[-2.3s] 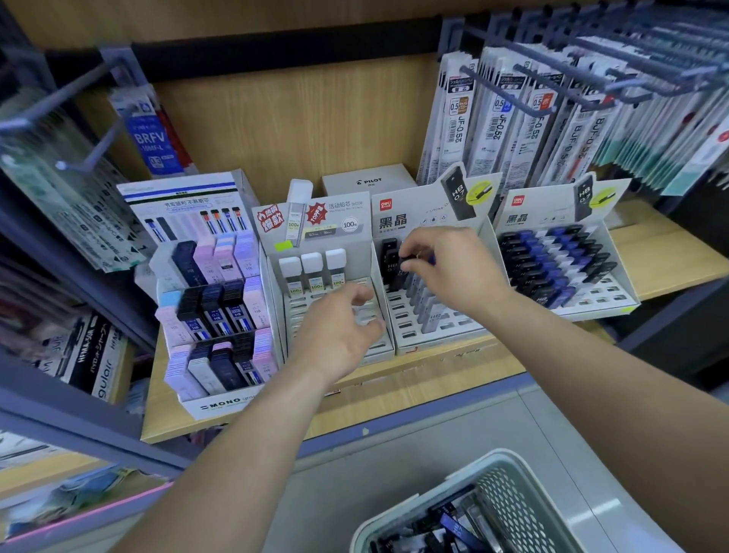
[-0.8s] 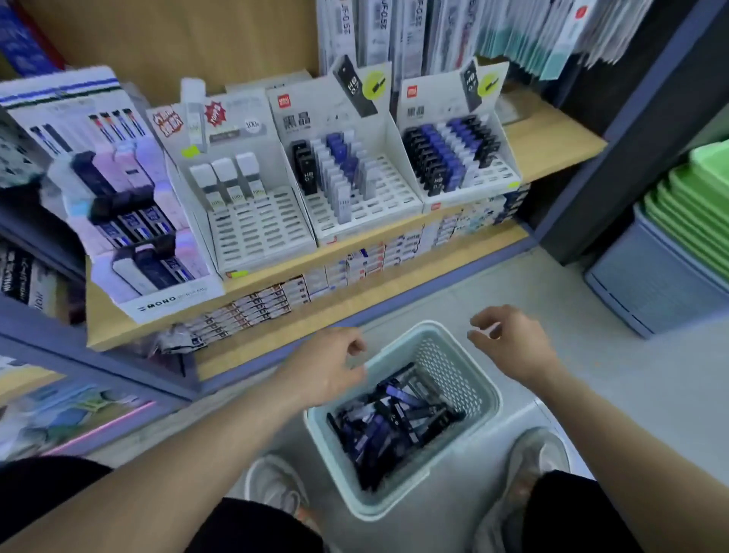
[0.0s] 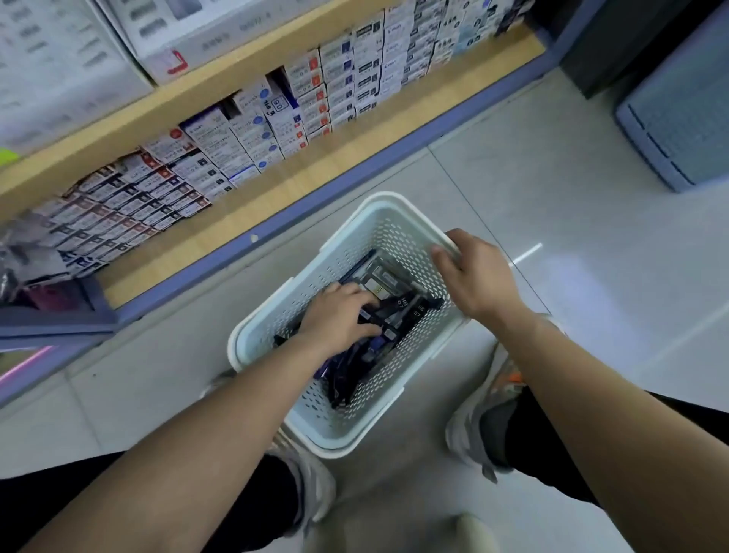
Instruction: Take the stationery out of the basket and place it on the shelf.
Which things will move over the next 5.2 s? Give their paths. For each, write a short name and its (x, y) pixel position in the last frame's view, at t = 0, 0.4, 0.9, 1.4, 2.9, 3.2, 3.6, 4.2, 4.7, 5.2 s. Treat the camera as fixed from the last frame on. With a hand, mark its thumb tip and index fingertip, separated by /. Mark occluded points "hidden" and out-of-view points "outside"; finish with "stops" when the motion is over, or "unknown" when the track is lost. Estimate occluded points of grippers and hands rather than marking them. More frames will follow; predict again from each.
pale green plastic basket: (351, 325) (349, 324) (346, 325) (346, 327) (373, 303) stops
black pencil lead case: hidden hidden hidden hidden (345, 303) (424, 267) (418, 243) outside outside outside
clear pencil lead case: hidden hidden hidden hidden (314, 259) (290, 243) (326, 224) outside outside outside
clear pencil lead case: hidden hidden hidden hidden (299, 382) (291, 372) (317, 366) (238, 120) (288, 61) (263, 63)
black pencil lead case: hidden hidden hidden hidden (295, 219) (268, 195) (299, 176) outside outside outside
black pencil lead case: hidden hidden hidden hidden (273, 226) (251, 205) (279, 183) outside outside outside
left hand: (385, 330)/(378, 297) (401, 317)/(385, 294) (419, 320)/(394, 302) (418, 322)/(409, 300) (337, 287)/(335, 239) (317, 262)/(316, 210) (350, 244)/(352, 195) outside outside outside
right hand: (433, 243)/(440, 256) (435, 242)/(443, 256) (436, 243)/(443, 257) (435, 243)/(441, 254) (340, 257)/(363, 239) (429, 209)/(432, 204) (398, 187)/(407, 168) outside outside outside

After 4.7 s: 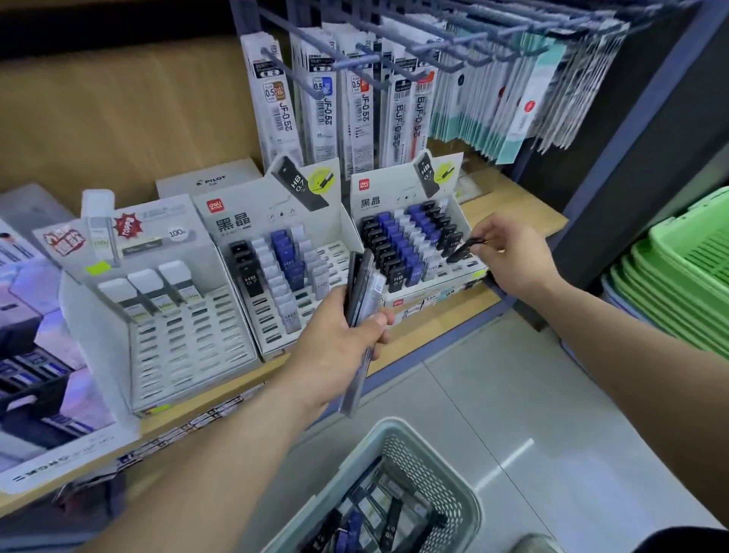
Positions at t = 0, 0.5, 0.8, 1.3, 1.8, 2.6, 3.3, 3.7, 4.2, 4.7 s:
clear pencil lead case: (371, 299) (358, 299) (359, 299) (363, 306) (364, 289) (337, 291) (317, 291) (313, 292) stops
clear pencil lead case: (355, 385) (344, 388) (344, 387) (342, 399) (313, 404) (241, 415) (237, 396) (259, 353) (323, 333) (332, 300)
blue pencil lead case: hidden hidden hidden (345, 365) (322, 349) (254, 351) (240, 339) (246, 297) (248, 318) (253, 339)
black pencil lead case: (362, 285) (345, 283) (346, 283) (352, 290) (322, 294) (251, 308) (232, 299) (225, 262) (237, 276) (246, 299)
black pencil lead case: (352, 285) (336, 285) (337, 284) (342, 291) (312, 298) (240, 314) (223, 304) (218, 268) (228, 281) hidden
left hand: (378, 315)/(381, 300) (366, 315)/(369, 298) (367, 316)/(369, 297) (375, 317)/(376, 302) (335, 313)/(347, 307) (265, 333)/(275, 317) (246, 325)/(256, 312) (247, 284)/(257, 274) (254, 301)/(264, 287) (260, 324)/(270, 308)
right hand: (475, 245)/(473, 237) (472, 239)/(462, 233) (463, 241)/(457, 232) (360, 288)/(367, 292) (382, 263)/(373, 252) (358, 270)/(350, 262) (323, 278)/(326, 275) (251, 357)/(288, 317) (326, 323)/(310, 284) (347, 283)/(337, 276)

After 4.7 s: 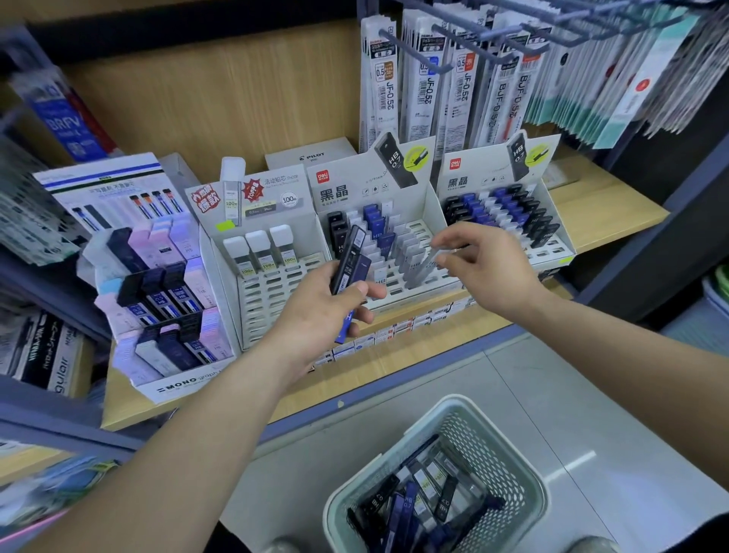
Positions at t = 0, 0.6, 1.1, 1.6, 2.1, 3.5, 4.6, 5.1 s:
blue pencil lead case: (353, 296) (354, 299) (379, 281) (380, 284) (410, 276) (392, 250) (382, 243) (382, 243)
black pencil lead case: (350, 260) (352, 261) (360, 258) (330, 246) (334, 257) (335, 268) (353, 259) (391, 265)
black pencil lead case: hidden hidden hidden (320, 249) (325, 258) (322, 268) (335, 260) (354, 260)
left hand: (361, 283)/(369, 270) (365, 285)/(373, 272) (373, 280)/(384, 271) (342, 267)/(349, 259) (342, 273)/(350, 269) (335, 282)/(343, 279) (350, 278)/(358, 273) (381, 278)/(379, 271)
right hand: (438, 254)/(431, 247) (417, 255)/(415, 254) (403, 247)/(399, 251) (400, 284)/(410, 281) (410, 265)/(400, 232) (391, 240)/(388, 231) (379, 220)/(371, 215) (416, 250)/(413, 248)

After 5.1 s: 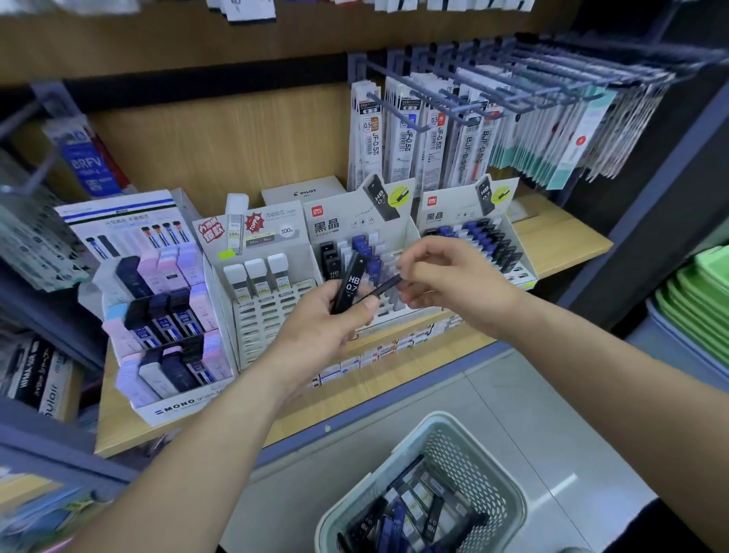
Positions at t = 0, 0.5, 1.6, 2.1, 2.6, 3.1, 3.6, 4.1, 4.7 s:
pale green plastic basket: (421, 499) (421, 499) (421, 499) (421, 499) (421, 499) (421, 499) (421, 499) (421, 499) (418, 531)
black pencil lead case: (382, 288) (384, 291) (346, 278) (332, 275) stops
black pencil lead case: (349, 284) (341, 281) (278, 293) (284, 290) (330, 264) (339, 281) (339, 284) stops
left hand: (373, 300)/(371, 293) (361, 296)/(362, 296) (277, 307)/(286, 299) (284, 307)/(293, 301) (306, 307)/(305, 295) (313, 324)/(305, 306) (313, 324)/(306, 307) (349, 364)/(344, 343) outside/(410, 514)
right hand: (402, 275)/(400, 273) (401, 286)/(403, 269) (351, 268)/(343, 264) (329, 261)/(319, 254) (336, 242)/(330, 234) (344, 275)/(336, 269) (342, 276)/(334, 274) (426, 329)/(428, 323) (493, 475)/(495, 462)

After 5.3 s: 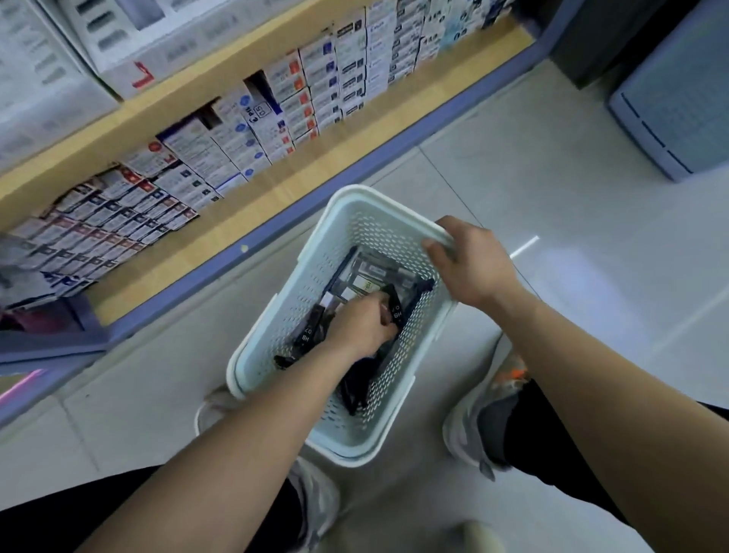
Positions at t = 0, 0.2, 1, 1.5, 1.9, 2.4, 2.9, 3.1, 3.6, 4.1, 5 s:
blue pencil lead case: hidden hidden hidden hidden hidden hidden hidden hidden hidden (373, 301) (331, 274)
bunch of white and blue lead cases: hidden hidden hidden hidden hidden hidden hidden hidden (375, 321) (372, 310) (315, 291)
left hand: (395, 329)/(385, 304) (375, 318)/(376, 310) (366, 347)/(375, 338) (367, 296)/(369, 285) (379, 348)/(385, 280) (383, 341)/(373, 284) (376, 342)/(373, 290) (376, 344)/(373, 291) (371, 346)/(370, 300) (377, 322)/(367, 295) (361, 284)/(357, 281)
right hand: (427, 237)/(433, 242) (426, 237)/(434, 242) (428, 236)/(434, 239) (429, 238)/(437, 243) (429, 237)/(436, 241) (428, 237)/(437, 244) (421, 240)/(430, 244) (419, 241)/(428, 244) (419, 241)/(428, 245) (420, 242)/(427, 245) (401, 299)/(403, 300)

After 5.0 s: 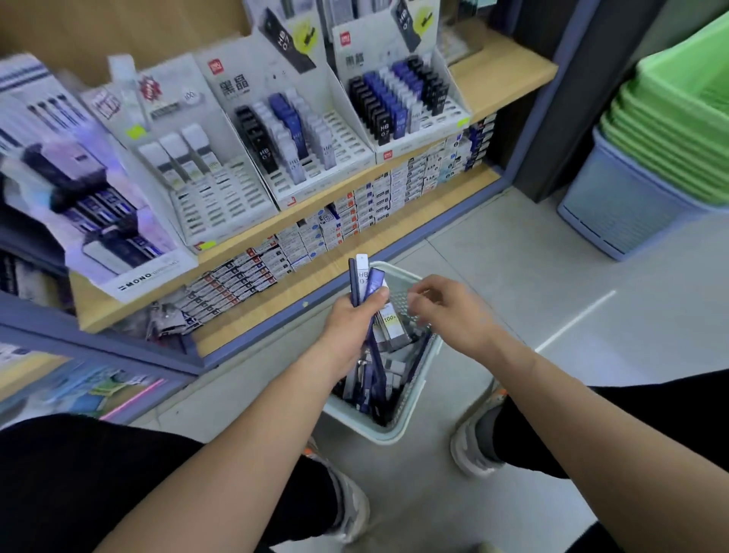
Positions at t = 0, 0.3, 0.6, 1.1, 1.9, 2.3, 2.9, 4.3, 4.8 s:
blue pencil lead case: (375, 353) (379, 349) (384, 363) (410, 296) (328, 145) (300, 133) (297, 137) hidden hidden
blue pencil lead case: (372, 290) (367, 286) (358, 283) (345, 261) (261, 202) (253, 196) (242, 196) (258, 172) (270, 140)
bunch of white and blue lead cases: (363, 299) (358, 296) (353, 293) (342, 273) (264, 220) (256, 214) (248, 212) (259, 205) (259, 205)
left hand: (388, 291)/(385, 298) (381, 285)/(377, 292) (376, 276)/(366, 288) (361, 264)/(363, 267) (277, 198)/(277, 199) (266, 193)/(268, 196) (263, 193)/(264, 198) (278, 190)/(276, 181) (273, 193)/(275, 187)
right hand: (408, 294)/(410, 298) (366, 353)/(391, 325) (385, 370)/(387, 348) (411, 303)/(391, 279) (331, 118)/(336, 107) (307, 129)/(303, 119) (302, 125)/(296, 122) (252, 129)/(262, 139) (268, 90)/(257, 90)

